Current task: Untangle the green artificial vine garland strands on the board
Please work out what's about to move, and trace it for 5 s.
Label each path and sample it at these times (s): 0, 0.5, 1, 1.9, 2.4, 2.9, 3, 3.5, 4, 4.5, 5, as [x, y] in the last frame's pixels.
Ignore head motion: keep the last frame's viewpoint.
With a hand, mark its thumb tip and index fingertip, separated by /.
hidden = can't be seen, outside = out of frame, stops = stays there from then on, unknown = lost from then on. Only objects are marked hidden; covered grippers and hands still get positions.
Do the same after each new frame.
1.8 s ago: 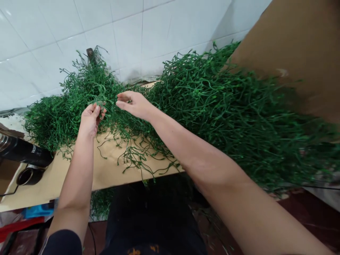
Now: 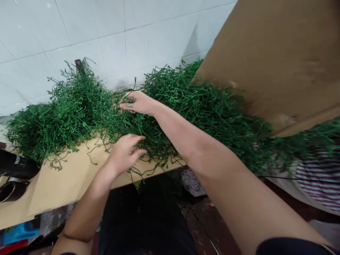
green artificial vine strand: [123, 103] [120, 111] [113, 111] [109, 116] [107, 118] [106, 117] [103, 116] [117, 94] [117, 101] [123, 109] [121, 112]
left hand: [144, 149]/[144, 140] [124, 117]/[124, 126] [114, 120]/[116, 129] [102, 114]/[103, 125] [99, 114]/[99, 126] [107, 120]/[108, 134] [108, 126]/[109, 141] [155, 168]/[154, 172] [126, 113]/[117, 106] [128, 118]/[127, 117] [129, 128]/[129, 141]
right hand: [118, 107]/[124, 107] [116, 106]/[123, 114] [110, 102]/[114, 109] [108, 113]/[119, 115] [110, 122]/[114, 114] [98, 108]/[101, 105] [103, 99]/[104, 98] [114, 75]/[118, 85] [113, 90]/[122, 96] [119, 87]/[123, 94] [120, 86]/[124, 91]

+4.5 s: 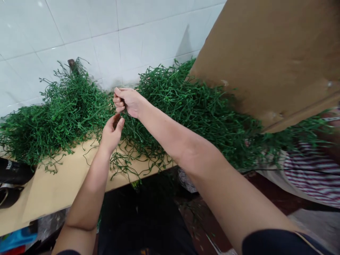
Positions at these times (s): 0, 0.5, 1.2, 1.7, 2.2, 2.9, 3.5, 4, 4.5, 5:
green artificial vine strand: [117, 110] [116, 114] [108, 119] [106, 127] [101, 127] [94, 125] [99, 128] [97, 128] [119, 84] [102, 114]
left hand: [123, 119]/[122, 118] [124, 130]/[124, 142] [114, 133]/[110, 136] [109, 132]/[107, 134] [96, 130]/[97, 131] [87, 132]/[86, 137] [103, 132]/[102, 136] [85, 133]/[82, 140] [141, 155]/[146, 152] [95, 129]/[82, 116]
right hand: [113, 89]/[116, 96] [114, 87]/[118, 92] [108, 99]/[113, 108] [108, 127]/[116, 128] [107, 123]/[113, 128] [113, 106]/[116, 114] [105, 129]/[113, 133] [112, 108]/[123, 115] [120, 53]/[133, 74] [99, 96]/[116, 107]

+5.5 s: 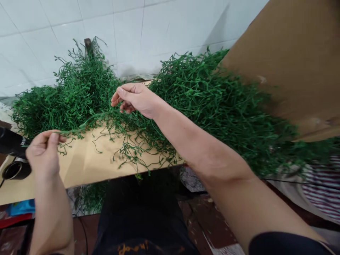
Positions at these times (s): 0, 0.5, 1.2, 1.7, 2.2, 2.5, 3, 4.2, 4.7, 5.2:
green artificial vine strand: [85, 126] [53, 210] hidden hidden hidden hidden hidden hidden hidden hidden
bunch of green artificial vine sprigs: [129, 152] [129, 152] [131, 145] [128, 117] [149, 74] [129, 77] [132, 77] [129, 83] [138, 64] [129, 92]
left hand: [61, 132]/[59, 132] [43, 197]/[48, 199] [94, 164]/[94, 159] [124, 130]/[128, 141] [148, 154]/[145, 169] [157, 164]/[153, 157] [138, 116]/[136, 128] [138, 110]/[136, 122] [150, 136]/[145, 140] [136, 110]/[136, 118]
right hand: [114, 84]/[117, 98] [139, 78]/[143, 83] [120, 126]/[125, 129] [124, 95]/[127, 107] [147, 74]/[147, 86] [131, 73]/[135, 88] [131, 78]/[134, 89] [129, 76]/[131, 88] [141, 65]/[140, 75] [126, 87]/[128, 95]

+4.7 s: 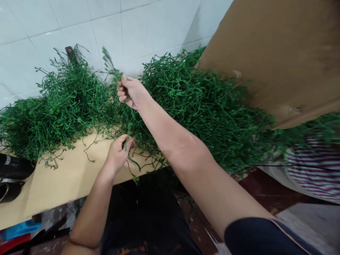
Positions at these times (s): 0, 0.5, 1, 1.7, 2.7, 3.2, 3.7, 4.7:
bunch of green artificial vine sprigs: [116, 74] [111, 102] [106, 106] [109, 110] [113, 119] [107, 120] [110, 119] [116, 105]
left hand: [138, 143]/[134, 146] [121, 118]/[123, 126] [117, 123]/[120, 136] [122, 130]/[117, 124] [109, 126]/[115, 125] [98, 124]/[103, 124] [106, 128]/[110, 130] [105, 132]/[108, 142]
right hand: [122, 73]/[122, 83] [109, 96]/[112, 104] [108, 100]/[110, 109] [113, 104]/[122, 114] [117, 101]/[119, 112] [113, 115]/[113, 123] [113, 113]/[119, 119] [123, 95]/[123, 102]

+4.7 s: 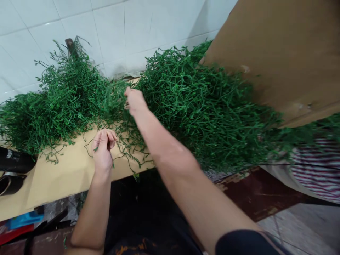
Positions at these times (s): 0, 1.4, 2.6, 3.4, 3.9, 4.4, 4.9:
bunch of green artificial vine sprigs: [117, 99] [114, 107] [114, 102] [115, 109] stops
left hand: [104, 126]/[107, 137] [126, 115]/[123, 118] [133, 141]/[128, 141] [115, 112]/[116, 118] [113, 112]/[114, 116] [104, 115]/[105, 125] [122, 112]/[119, 120]
right hand: [124, 89]/[124, 96] [120, 107]/[126, 111] [122, 90]/[126, 98] [124, 115]/[126, 120] [123, 118]/[125, 123] [127, 99]/[128, 101] [118, 110]/[119, 114]

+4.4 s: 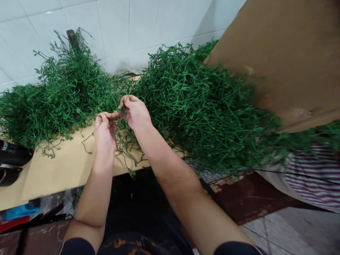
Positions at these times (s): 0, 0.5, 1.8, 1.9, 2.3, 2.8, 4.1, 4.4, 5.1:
bunch of green artificial vine sprigs: [116, 108] [113, 107] [104, 132] [111, 126] [115, 115] [124, 121] [133, 118] [137, 121] [138, 108]
left hand: [102, 112]/[104, 121] [120, 109]/[117, 117] [90, 108]/[99, 113] [95, 110]/[99, 115] [106, 123]/[105, 111] [114, 105]/[119, 110] [125, 127]/[116, 110] [135, 130]/[131, 142] [124, 123]/[130, 135]
right hand: [127, 96]/[128, 98] [117, 107]/[118, 111] [130, 134]/[133, 145] [136, 121]/[136, 132] [139, 113]/[137, 118] [136, 152]/[126, 116] [143, 115]/[137, 115] [146, 108]/[142, 109] [144, 104]/[150, 109]

